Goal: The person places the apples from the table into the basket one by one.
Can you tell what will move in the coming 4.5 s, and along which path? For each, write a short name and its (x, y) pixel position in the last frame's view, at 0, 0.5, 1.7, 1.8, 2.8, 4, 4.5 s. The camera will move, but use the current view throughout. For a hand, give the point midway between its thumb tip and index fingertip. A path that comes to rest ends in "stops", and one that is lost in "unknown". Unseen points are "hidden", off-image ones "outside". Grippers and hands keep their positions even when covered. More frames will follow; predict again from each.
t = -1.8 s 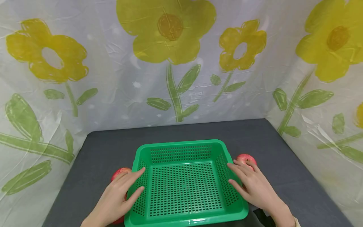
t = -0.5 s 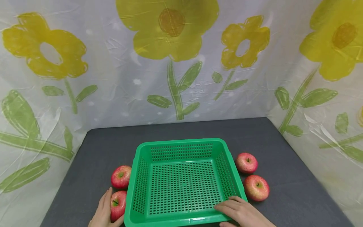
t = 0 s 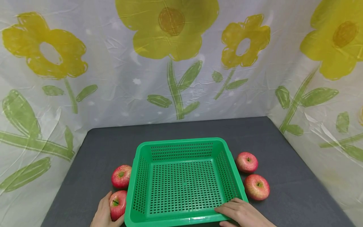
red apple: (118, 206) (114, 208) (149, 158) (155, 158) (169, 165) stops
left hand: (118, 201) (113, 202) (149, 158) (155, 158) (169, 166) stops

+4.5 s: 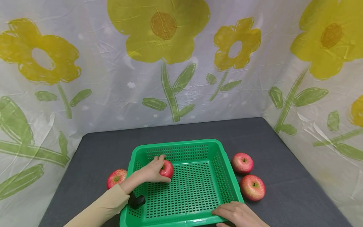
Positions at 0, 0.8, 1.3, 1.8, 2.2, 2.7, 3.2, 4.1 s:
red apple: (117, 180) (117, 180) (117, 180) (119, 180) (119, 180) (118, 177) (114, 161) (163, 155)
left hand: (165, 167) (127, 151) (117, 173) (124, 178) (124, 178) (121, 175) (118, 158) (165, 154)

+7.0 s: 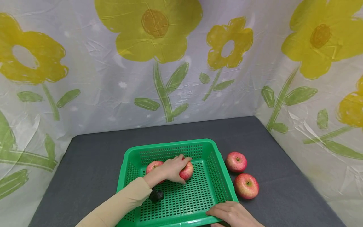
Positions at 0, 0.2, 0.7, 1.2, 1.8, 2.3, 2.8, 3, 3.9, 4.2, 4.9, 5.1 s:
red-yellow apple: (246, 187) (246, 187) (246, 187) (246, 187) (246, 187) (246, 187) (246, 187) (246, 187) (244, 184) (245, 183) (240, 165) (226, 164)
left hand: (186, 170) (187, 167) (174, 160) (124, 165) (122, 179) stops
right hand: (205, 218) (205, 218) (205, 218) (204, 218) (204, 218) (210, 204) (240, 172) (241, 175) (238, 180) (241, 178) (232, 160) (217, 160)

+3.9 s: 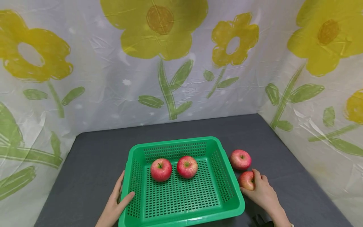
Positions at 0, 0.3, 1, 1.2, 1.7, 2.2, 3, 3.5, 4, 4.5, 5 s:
red-yellow apple: (248, 182) (250, 180) (246, 163) (232, 162) (200, 167) (177, 184) (162, 201) (161, 204) (162, 203) (164, 201) (164, 201)
right hand: (242, 178) (246, 176) (237, 158) (223, 158) (191, 166) (169, 185) (157, 204) (157, 207) (158, 206) (159, 198) (188, 160)

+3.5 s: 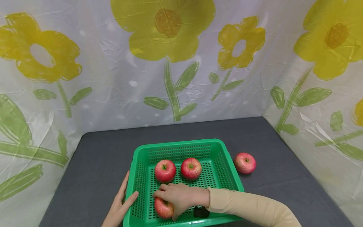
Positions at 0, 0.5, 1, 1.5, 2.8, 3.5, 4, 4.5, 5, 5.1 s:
pinkish red apple: (245, 163) (245, 163) (245, 163) (245, 163) (243, 162) (243, 161) (250, 153) (235, 157) (214, 172) (212, 175)
right hand: (161, 208) (162, 208) (163, 200) (193, 162) (238, 160) (238, 159) (244, 152) (228, 156) (206, 174) (203, 177)

